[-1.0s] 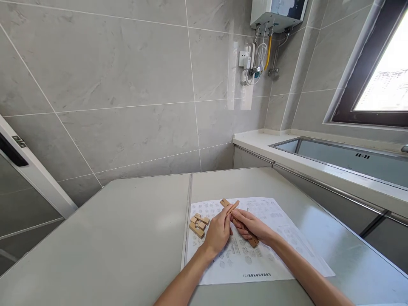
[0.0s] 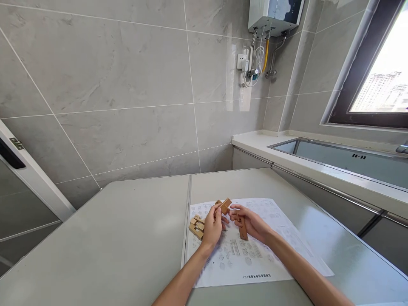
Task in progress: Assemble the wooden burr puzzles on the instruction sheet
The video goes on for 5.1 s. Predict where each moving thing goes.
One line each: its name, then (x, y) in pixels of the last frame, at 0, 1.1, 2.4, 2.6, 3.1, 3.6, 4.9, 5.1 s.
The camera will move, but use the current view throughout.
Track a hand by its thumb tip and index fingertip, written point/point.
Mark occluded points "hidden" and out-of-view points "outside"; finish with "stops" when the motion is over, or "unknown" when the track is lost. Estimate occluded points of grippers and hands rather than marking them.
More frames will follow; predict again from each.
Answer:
left hand: (222, 207)/(225, 206) (234, 216)/(227, 207) (232, 212)/(235, 216) (228, 210)/(233, 214) (229, 210)/(232, 209) (230, 210)/(232, 209) (238, 219)/(230, 203) (237, 219)/(230, 205)

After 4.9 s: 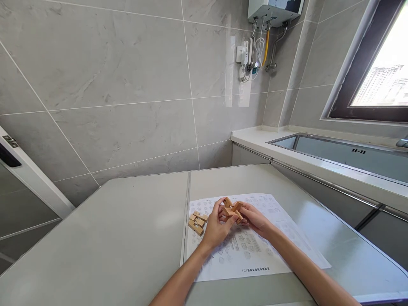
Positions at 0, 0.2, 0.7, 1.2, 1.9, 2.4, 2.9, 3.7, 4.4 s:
dark brown wooden cross puzzle: (232, 211) (232, 211) (234, 209) (252, 196) (260, 195) stops
light notched wooden piece: (196, 227) (196, 227) (196, 227) (196, 227) (196, 227) (196, 230) (209, 236) (212, 239) (219, 236)
light notched wooden piece: (198, 221) (198, 221) (198, 221) (198, 221) (198, 221) (199, 223) (212, 231) (217, 232) (218, 233)
light notched wooden piece: (201, 216) (201, 216) (201, 216) (201, 216) (201, 216) (201, 217) (213, 225) (217, 225) (216, 224)
left hand: (236, 215)/(228, 199) (235, 215)/(229, 201) (238, 215)/(230, 202) (234, 216)/(234, 207) (191, 203)/(195, 205) (193, 208)/(193, 219) (205, 214)/(207, 222) (216, 246)/(211, 228) (215, 250)/(214, 237)
right hand: (234, 209)/(235, 213) (234, 209)/(234, 212) (237, 201)/(239, 209) (253, 194)/(257, 198) (249, 198)/(258, 197) (237, 208)/(240, 204) (245, 205)/(246, 200) (227, 232)/(218, 225) (223, 231)/(219, 226)

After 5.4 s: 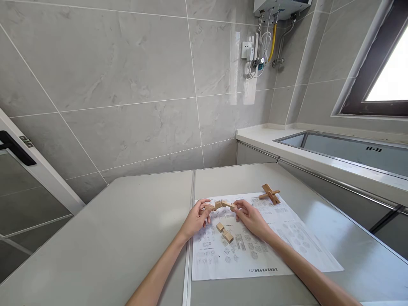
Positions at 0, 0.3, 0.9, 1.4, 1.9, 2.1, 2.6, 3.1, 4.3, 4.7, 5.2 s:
light notched wooden piece: (225, 232) (225, 232) (225, 232) (225, 232) (225, 232) (225, 232) (225, 232) (225, 232) (227, 226) (223, 220) (223, 224)
light notched wooden piece: (211, 208) (218, 213) (216, 214) (223, 220) (221, 219) (221, 220) (221, 222) (222, 220) (214, 212) (217, 214) (220, 218)
light notched wooden piece: (226, 204) (227, 205) (226, 215) (225, 219) (223, 220) (222, 221) (223, 221) (224, 218) (213, 208) (218, 211) (220, 217)
left hand: (213, 207)/(212, 203) (219, 218)/(216, 206) (217, 214)/(218, 209) (220, 216)/(221, 212) (220, 215)/(224, 211) (220, 215)/(224, 210) (222, 215)/(225, 211) (223, 218)/(226, 212) (223, 217)/(215, 203) (227, 226)/(221, 207) (231, 236)/(225, 213)
right hand: (233, 207)/(233, 207) (234, 206)/(231, 207) (232, 216)/(227, 214) (232, 220)/(226, 216) (228, 220)/(226, 217) (228, 221)/(226, 218) (227, 222)/(226, 220) (228, 219)/(227, 218) (227, 235)/(230, 231) (228, 218)/(228, 220) (228, 219)/(231, 223)

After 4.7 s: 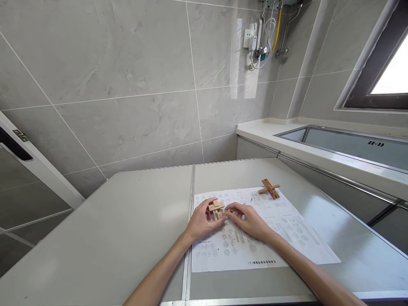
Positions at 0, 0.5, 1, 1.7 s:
light notched wooden piece: (215, 208) (218, 213) (218, 215) (222, 218)
light notched wooden piece: (217, 205) (219, 211) (219, 215) (224, 218)
left hand: (225, 220)/(220, 201) (230, 230)/(223, 207) (231, 233)/(225, 209) (230, 232)/(230, 206)
right hand: (227, 212)/(226, 214) (227, 213)/(229, 217) (226, 216)/(227, 218) (227, 216)/(235, 226)

